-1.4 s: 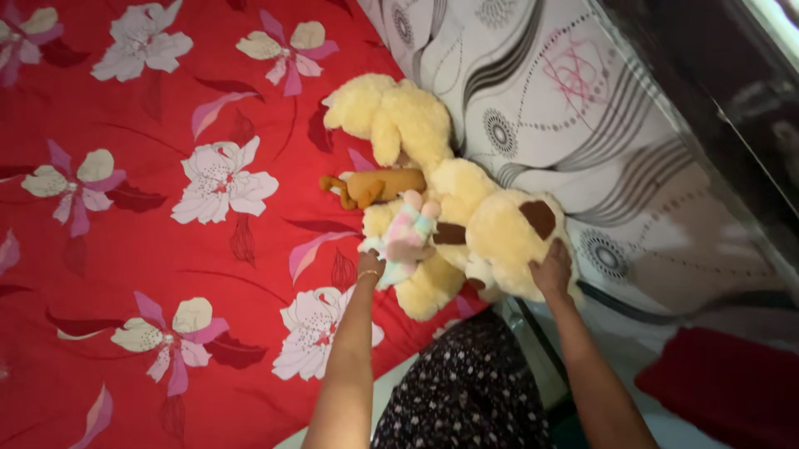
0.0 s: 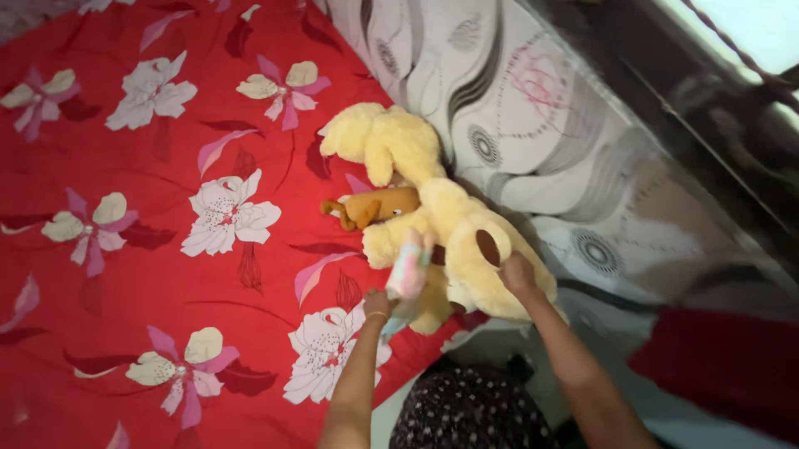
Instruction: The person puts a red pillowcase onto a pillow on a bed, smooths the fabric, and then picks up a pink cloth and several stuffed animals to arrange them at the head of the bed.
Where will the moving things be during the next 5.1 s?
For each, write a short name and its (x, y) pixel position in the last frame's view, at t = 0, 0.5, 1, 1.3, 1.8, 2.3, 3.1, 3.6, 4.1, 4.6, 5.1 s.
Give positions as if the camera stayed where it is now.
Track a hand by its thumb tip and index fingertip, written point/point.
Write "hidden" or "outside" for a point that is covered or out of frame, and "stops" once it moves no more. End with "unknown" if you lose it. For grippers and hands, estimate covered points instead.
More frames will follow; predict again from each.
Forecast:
large cream teddy bear with brown ears: (464, 253) (495, 299) (555, 428) (569, 438) (576, 427) stops
small pastel pink and blue plush: (407, 277) (409, 286) (443, 344) (449, 353) (444, 364) (485, 390) outside outside stops
left hand: (405, 297)/(388, 291) (415, 334)/(395, 325) (451, 404)/(435, 385) (458, 419)/(443, 399) (451, 435)/(438, 414) outside/(494, 430) outside (458, 415)/(451, 401) (316, 367)/(311, 357) (354, 273)/(346, 271) (386, 228)/(369, 216)
right hand: (497, 264)/(504, 256) (561, 342)/(562, 331) outside outside outside outside outside outside (421, 372)/(445, 336) (407, 237)/(411, 207) (393, 178)/(395, 176)

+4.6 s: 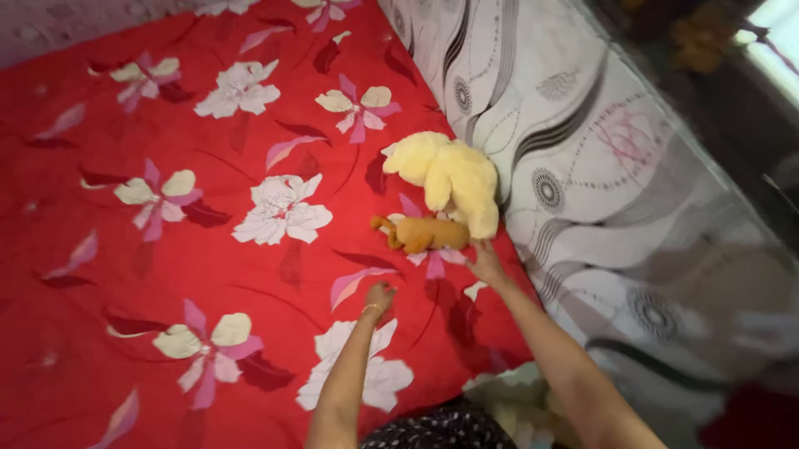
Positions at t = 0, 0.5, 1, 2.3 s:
fluffy yellow plush toy: (447, 175) (447, 175) (452, 173) (406, 375)
small orange-brown plush toy: (427, 234) (427, 234) (428, 241) (278, 367)
left hand: (399, 283)/(391, 280) (432, 248)/(417, 234) (432, 256)/(430, 255) (317, 393)/(319, 382)
right hand: (460, 258)/(470, 231) (449, 202)/(450, 201) (441, 182)/(432, 186) outside/(465, 437)

